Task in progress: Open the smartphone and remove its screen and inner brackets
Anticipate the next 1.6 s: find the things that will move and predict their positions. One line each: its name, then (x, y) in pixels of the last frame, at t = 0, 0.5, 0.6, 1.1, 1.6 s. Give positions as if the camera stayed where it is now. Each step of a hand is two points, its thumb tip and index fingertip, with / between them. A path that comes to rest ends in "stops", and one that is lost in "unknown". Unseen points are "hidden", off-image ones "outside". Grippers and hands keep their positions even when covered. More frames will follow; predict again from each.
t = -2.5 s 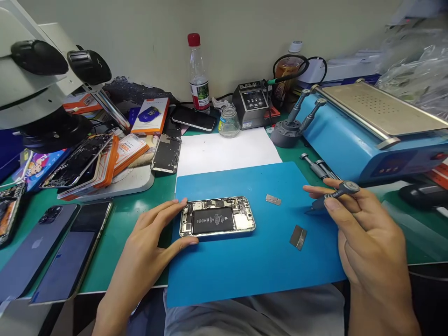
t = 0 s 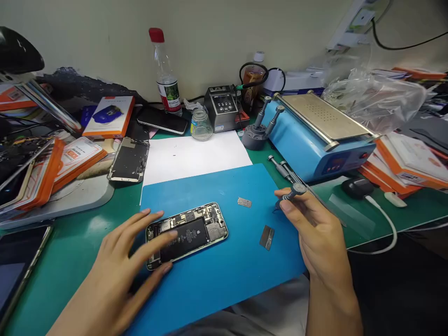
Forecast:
left hand: (159, 259)/(174, 234) (197, 244)/(215, 234) (192, 244)/(213, 235) (173, 244)/(212, 232) (188, 238)/(200, 221)
right hand: (280, 197)/(279, 193) (285, 194)/(279, 189) (281, 195)/(279, 189) (291, 194)/(305, 175) (290, 192)/(305, 172)

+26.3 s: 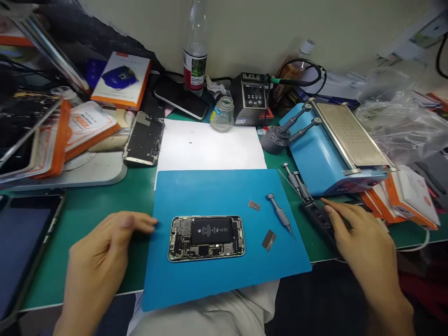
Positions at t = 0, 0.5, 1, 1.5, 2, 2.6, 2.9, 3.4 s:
black electric rotary tool with metal rod: (322, 222) (292, 222) (292, 222) hidden hidden hidden hidden hidden
metal tweezers: hidden hidden (227, 221) (202, 217) (201, 217) (198, 217) (197, 217) (194, 217)
left hand: (138, 215)/(149, 230) (152, 213)/(162, 205) (188, 267)/(171, 211) (182, 258)/(171, 212) stops

